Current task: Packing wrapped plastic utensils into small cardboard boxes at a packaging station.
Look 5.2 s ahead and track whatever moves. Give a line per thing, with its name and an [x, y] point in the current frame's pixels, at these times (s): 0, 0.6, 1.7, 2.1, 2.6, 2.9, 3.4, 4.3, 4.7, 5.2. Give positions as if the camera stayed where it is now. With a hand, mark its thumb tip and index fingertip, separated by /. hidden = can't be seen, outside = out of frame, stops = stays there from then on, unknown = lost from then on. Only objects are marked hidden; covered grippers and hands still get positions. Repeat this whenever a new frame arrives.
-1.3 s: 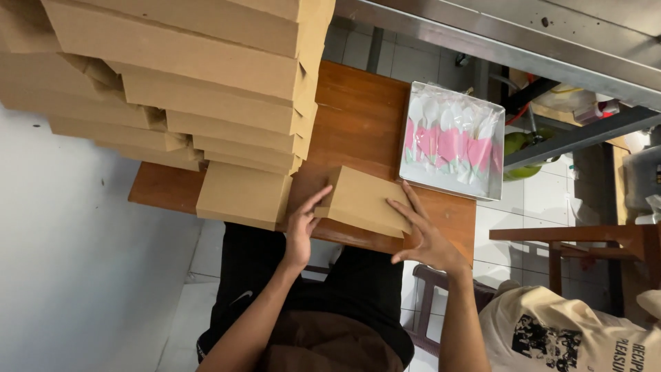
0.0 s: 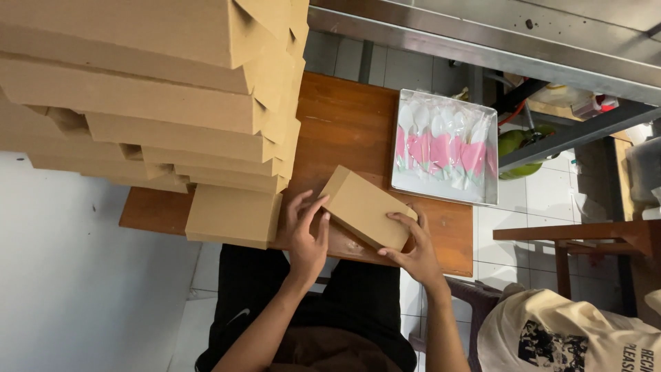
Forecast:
small brown cardboard box: [368, 211] [367, 215] [366, 216] [366, 219] [351, 220] [377, 239] [386, 226] [380, 218] stops
wrapped white plastic spoon with pink napkin: [474, 154] [474, 154] [474, 154] [474, 154] [474, 154] [474, 154] [474, 154] [474, 154] [472, 154] [500, 152]
left hand: [325, 212]/[327, 195] [331, 208]/[329, 186] [365, 277]/[338, 197] [369, 270]/[353, 205] [366, 269]/[333, 210] [357, 275]/[360, 238] [375, 258]/[375, 217] [356, 191]/[357, 174] [354, 187]/[356, 173] [349, 182]/[353, 167]
right hand: [376, 252]/[389, 216] [382, 256]/[389, 225] [373, 252]/[391, 228] [381, 259]/[393, 232] [367, 269]/[385, 232] [388, 261]/[399, 226] [395, 251]/[426, 222] [459, 227]/[475, 210] [459, 175]/[472, 169] [492, 182]/[502, 175]

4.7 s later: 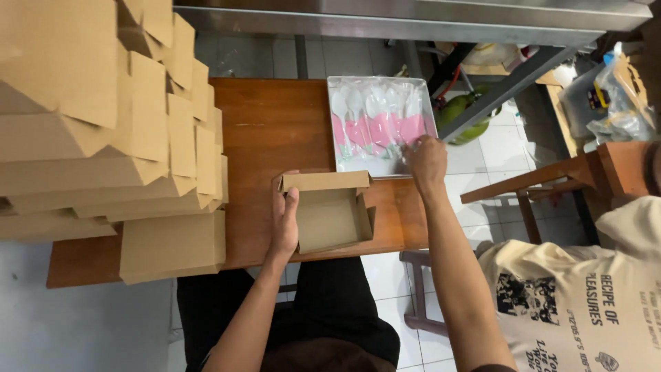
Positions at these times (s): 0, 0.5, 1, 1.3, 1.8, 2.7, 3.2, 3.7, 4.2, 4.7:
small brown cardboard box: [328, 213] [323, 210] [321, 212] [321, 211] [323, 212] [321, 216] [317, 217] [317, 212] [316, 211] [315, 221]
wrapped white plastic spoon with pink napkin: [413, 127] [432, 120] [346, 228] [323, 215] [314, 215] [317, 221] [317, 221] [311, 219] [309, 229] [310, 230]
left hand: [293, 187]/[295, 172] [284, 183]/[288, 167] [284, 184]/[288, 169] [281, 182]/[279, 165] [284, 182]/[277, 167] [291, 185]/[299, 171] [287, 183]/[290, 168] [283, 183]/[287, 169] [282, 183]/[285, 169] [280, 208]/[285, 192]
right hand: [406, 150]/[416, 142] [432, 151]/[439, 141] [354, 233]/[347, 221] [350, 223]/[343, 221] [341, 226]/[335, 223] [365, 223]/[357, 213] [355, 228]/[338, 213] [321, 229]/[319, 220] [320, 236]/[314, 228] [340, 226]/[333, 229]

